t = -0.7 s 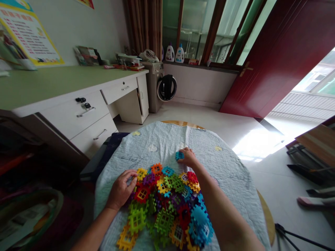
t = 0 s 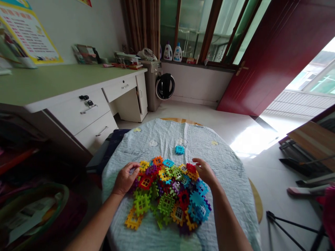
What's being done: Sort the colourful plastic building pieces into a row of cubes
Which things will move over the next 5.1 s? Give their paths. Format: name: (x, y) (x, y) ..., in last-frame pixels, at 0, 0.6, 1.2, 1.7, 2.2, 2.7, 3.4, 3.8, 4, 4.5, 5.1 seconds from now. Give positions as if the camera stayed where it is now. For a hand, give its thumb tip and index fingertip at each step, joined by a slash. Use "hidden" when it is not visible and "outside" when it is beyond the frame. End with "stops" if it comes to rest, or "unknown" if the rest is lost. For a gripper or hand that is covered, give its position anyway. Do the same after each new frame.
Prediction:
red plastic window piece: (191, 169) (192, 170) (200, 169) (202, 168) stops
yellow plastic building piece: (193, 175) (193, 175) (193, 175) (193, 175) (193, 175) (194, 173) (207, 175) (208, 177) stops
yellow plastic window piece: hidden hidden hidden hidden hidden hidden (193, 175) (193, 175) (192, 174) (208, 176) (209, 175)
right hand: (195, 166)/(191, 161) (192, 175)/(193, 165) (199, 173)/(197, 163) (199, 171)/(199, 166) (198, 175)/(198, 177) (194, 179)/(194, 175) (209, 170)/(208, 172) (202, 176)/(201, 172) (192, 177)/(193, 175) (215, 174)/(213, 174) (206, 178)/(209, 171)

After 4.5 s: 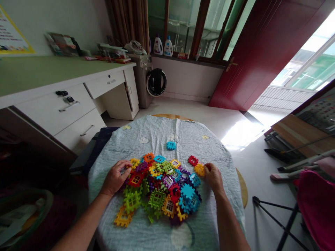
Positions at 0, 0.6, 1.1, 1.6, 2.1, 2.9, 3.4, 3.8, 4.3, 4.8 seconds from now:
yellow plastic building piece: (199, 172) (200, 170) (200, 169) (185, 148) (182, 148) stops
yellow plastic window piece: (199, 169) (200, 168) (200, 168) (185, 148) (182, 147) stops
right hand: (205, 166)/(204, 167) (198, 171)/(200, 164) (198, 171)/(201, 167) (185, 151)/(184, 144) (180, 151)/(180, 145) (181, 150)/(182, 141) (191, 162)/(191, 156) (192, 164)/(195, 158) (190, 167)/(191, 162) (170, 195)/(173, 179)

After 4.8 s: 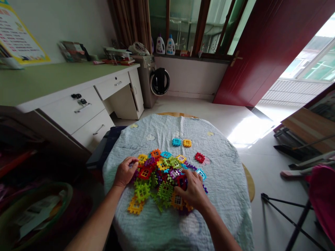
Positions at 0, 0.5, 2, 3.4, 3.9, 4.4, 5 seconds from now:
red plastic window piece: (199, 158) (199, 158) (199, 155) (198, 145) stops
red plastic arch piece: (182, 183) (205, 158) (199, 154) (198, 144) stops
right hand: (176, 187)/(179, 173) (199, 158)/(204, 154) (198, 157)/(199, 153) (199, 148)/(200, 138) (205, 159)/(205, 156) stops

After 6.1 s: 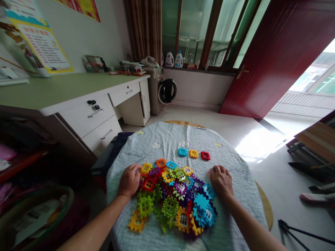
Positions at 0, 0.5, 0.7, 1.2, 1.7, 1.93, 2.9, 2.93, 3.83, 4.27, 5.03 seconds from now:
purple plastic building piece: (155, 172) (155, 172) (155, 172) (155, 172) (160, 164) (158, 164) (158, 164) (158, 164) (167, 152) (170, 148) (173, 151)
left hand: (137, 172)/(142, 169) (141, 171)/(143, 170) (141, 171)/(143, 170) (155, 175)/(158, 165) (159, 170)/(163, 156) (147, 171)/(150, 158) (142, 174)/(152, 154) (143, 173)/(152, 154) unknown

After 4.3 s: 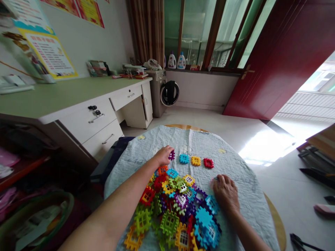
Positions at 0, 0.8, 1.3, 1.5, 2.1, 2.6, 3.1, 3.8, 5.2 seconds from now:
left hand: (168, 161)/(175, 152) (171, 163)/(174, 158) (169, 163)/(173, 158) (170, 163)/(174, 157) (164, 169)/(167, 156) (142, 188)/(145, 180) (139, 184)/(142, 178) (137, 176)/(138, 171) (136, 177)/(138, 171)
right hand: (216, 182)/(217, 178) (217, 182)/(217, 179) (217, 182)/(217, 178) (217, 182)/(217, 178) (217, 182)/(217, 178) (218, 182)/(218, 178) (218, 183)/(218, 178) (198, 187)/(194, 173) (177, 195)/(177, 182)

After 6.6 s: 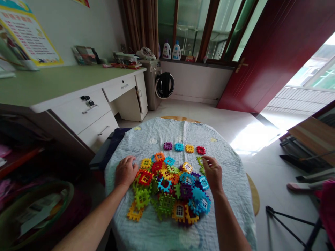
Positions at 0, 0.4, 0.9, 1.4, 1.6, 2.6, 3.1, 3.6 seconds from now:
green plastic window piece: (203, 169) (203, 169) (207, 171) (206, 171) (206, 170) (211, 152) stops
green plastic building piece: (200, 161) (205, 169) (206, 169) (205, 170) (205, 169) (211, 152) stops
right hand: (203, 159)/(201, 159) (206, 171)/(204, 167) (206, 174)/(208, 166) (206, 173)/(209, 167) (204, 173)/(208, 166) (213, 156)/(209, 150) (215, 157)/(215, 148) (215, 172)/(216, 166)

